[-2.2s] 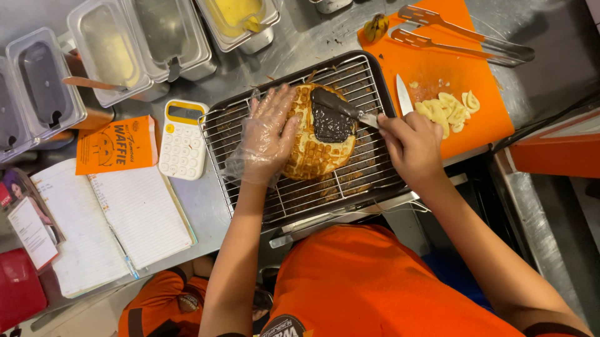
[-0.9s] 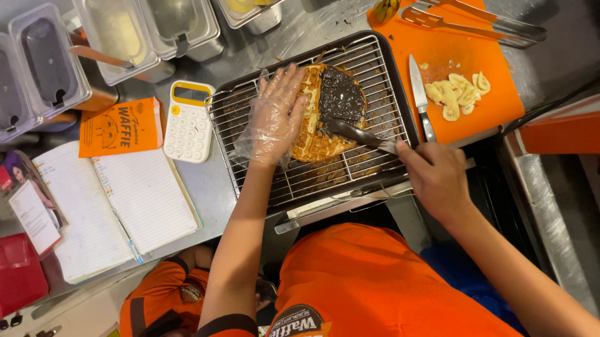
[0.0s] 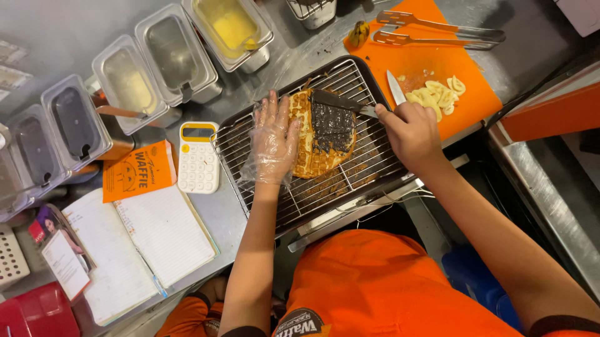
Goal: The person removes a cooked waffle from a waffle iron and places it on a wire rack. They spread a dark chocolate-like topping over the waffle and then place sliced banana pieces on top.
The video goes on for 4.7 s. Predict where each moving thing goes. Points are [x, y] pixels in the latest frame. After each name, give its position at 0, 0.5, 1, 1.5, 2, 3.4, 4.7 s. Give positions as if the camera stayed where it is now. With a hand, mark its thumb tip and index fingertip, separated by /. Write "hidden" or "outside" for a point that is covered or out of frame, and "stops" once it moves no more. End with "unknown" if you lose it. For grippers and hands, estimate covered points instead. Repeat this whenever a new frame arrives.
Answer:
chocolate-coated metal spatula: [354, 107] [366, 152] [346, 178] [372, 168] [382, 158] [378, 169] [353, 164]
right hand: [386, 121]/[377, 110] [392, 172]/[389, 158] [376, 194]/[368, 181] [403, 172]/[405, 171] [416, 163]/[415, 162] [408, 170]/[408, 173] [387, 172]/[381, 162]

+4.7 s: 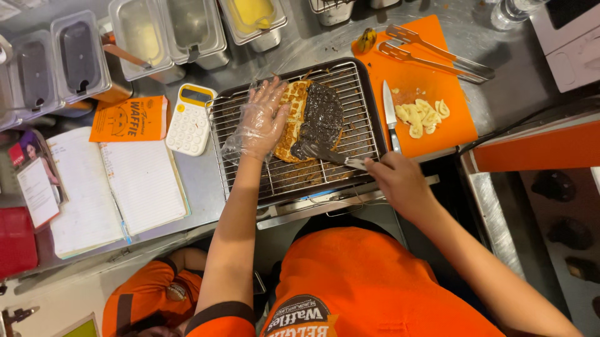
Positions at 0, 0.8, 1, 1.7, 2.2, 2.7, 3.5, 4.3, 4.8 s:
chocolate-coated metal spatula: [342, 160] [343, 152] [350, 119] [342, 156] [364, 162] [342, 147] outside hidden hidden
black-handled kitchen knife: [391, 124] [391, 124] [391, 124] [391, 124] [391, 124] [391, 124] [391, 124] [400, 126] [413, 155]
left hand: [289, 106]/[285, 83] [290, 104]/[287, 82] [291, 106]/[287, 84] [290, 107]/[286, 84] [291, 107]/[285, 81] [291, 107]/[284, 80] [289, 104]/[284, 79] [291, 106]/[293, 88] [428, 140]/[421, 129]
right hand: [372, 173]/[368, 163] [367, 169]/[365, 159] [375, 144]/[376, 134] [373, 173]/[364, 160] [390, 178]/[382, 163] [368, 162]/[362, 149] outside [408, 167]/[414, 142] [423, 190]/[427, 163]

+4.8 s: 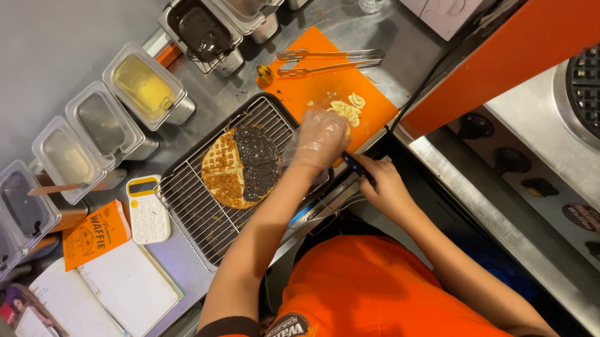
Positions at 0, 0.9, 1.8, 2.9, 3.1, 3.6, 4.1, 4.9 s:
black-handled kitchen knife: [343, 154] [358, 161] [375, 161] [385, 158] [385, 158] [379, 164] [370, 156] [381, 152]
banana slice: hidden [258, 137] hidden [255, 172] stops
left hand: [349, 136]/[340, 130] [255, 141]/[256, 138] [304, 131]/[306, 125] [250, 131]/[244, 135] [248, 138]/[241, 135] [243, 133]/[240, 133] [300, 113]/[302, 114] [354, 120]/[352, 108]
right hand: [364, 181]/[356, 157] [390, 185]/[375, 171] [399, 178]/[386, 179] [408, 175]/[394, 178] [407, 174]/[393, 177] [399, 182]/[393, 175] [395, 172]/[384, 180] [404, 168]/[389, 167]

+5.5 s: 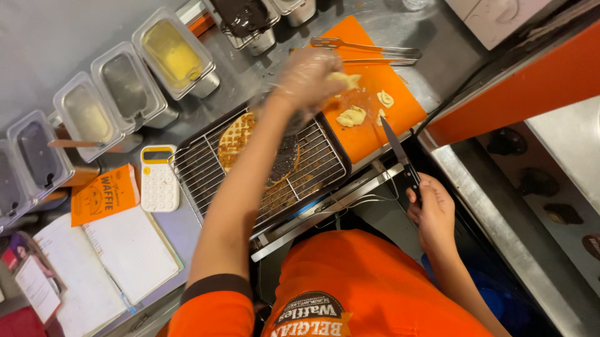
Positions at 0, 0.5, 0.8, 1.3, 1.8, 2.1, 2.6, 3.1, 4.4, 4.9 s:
black-handled kitchen knife: [404, 161] [319, 144] [310, 141] [311, 141] [310, 136] [311, 139] [304, 133] [315, 148] [388, 163] [392, 158]
bunch of banana slices: [343, 81] [267, 113] [270, 115] [263, 113] [261, 121] [253, 113] [267, 122] [273, 125] stops
left hand: [345, 86]/[335, 83] [266, 114]/[271, 114] [265, 107]/[273, 113] [261, 115]/[264, 116] [262, 126]/[263, 121] [258, 111]/[252, 105] [263, 124]/[266, 121] [274, 126]/[268, 126] [362, 125]/[358, 104] [369, 117]/[364, 113]
right hand: [425, 182]/[410, 175] [341, 156]/[335, 150] [328, 150]/[323, 145] [330, 152]/[326, 146] [325, 144]/[322, 139] [330, 148]/[327, 141] [321, 142]/[318, 134] [331, 157]/[328, 150] [407, 181]/[395, 177] [411, 176]/[400, 171]

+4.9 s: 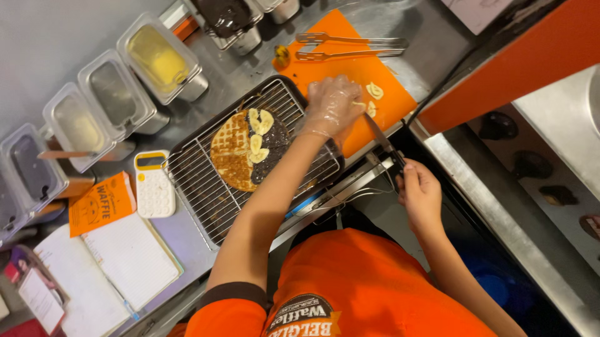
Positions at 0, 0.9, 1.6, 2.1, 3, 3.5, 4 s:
black-handled kitchen knife: [388, 148] [385, 145] [408, 147] [409, 140] [330, 161] [348, 155] [385, 143]
curled banana slice: [375, 91] [375, 91] [381, 91] [385, 91] hidden hidden [281, 144]
left hand: [362, 107]/[357, 104] [271, 129]/[269, 127] [374, 89]/[382, 87] [381, 95]/[380, 88] [277, 135]/[276, 135] [270, 144]/[264, 143] [350, 123]/[342, 109]
right hand: [408, 165]/[397, 161] [407, 163]/[395, 158] [427, 169]/[414, 162] [428, 159]/[415, 152] [351, 172]/[343, 166] [370, 170]/[363, 162] [405, 161]/[394, 155]

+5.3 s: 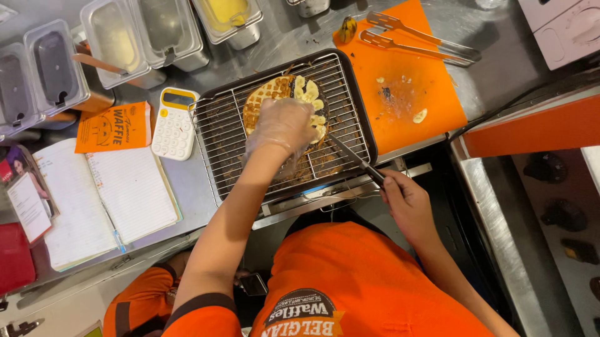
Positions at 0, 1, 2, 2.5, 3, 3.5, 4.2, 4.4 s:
black-handled kitchen knife: [362, 164] [347, 160] [353, 161] [343, 166] [357, 163] [432, 175] [384, 162] [361, 152]
small bunch of banana slices: [316, 133] [309, 136] [291, 139] [297, 138] [315, 137] stops
small banana slice: [420, 116] [420, 116] [420, 116] [420, 116] [420, 116] [420, 116] [349, 122] [320, 122]
left hand: [315, 132]/[309, 122] [306, 134]/[292, 136] [278, 135]/[283, 128] [292, 140]/[286, 140] [288, 150]/[284, 148] [330, 124]/[327, 123] [298, 94]/[302, 87] [296, 121]/[305, 111]
right hand: [387, 180]/[377, 175] [366, 175]/[361, 165] [375, 176]/[366, 168] [366, 182]/[357, 174] [379, 179]/[369, 169] [447, 199]/[433, 189] [413, 181]/[394, 179] [386, 162]/[368, 162]

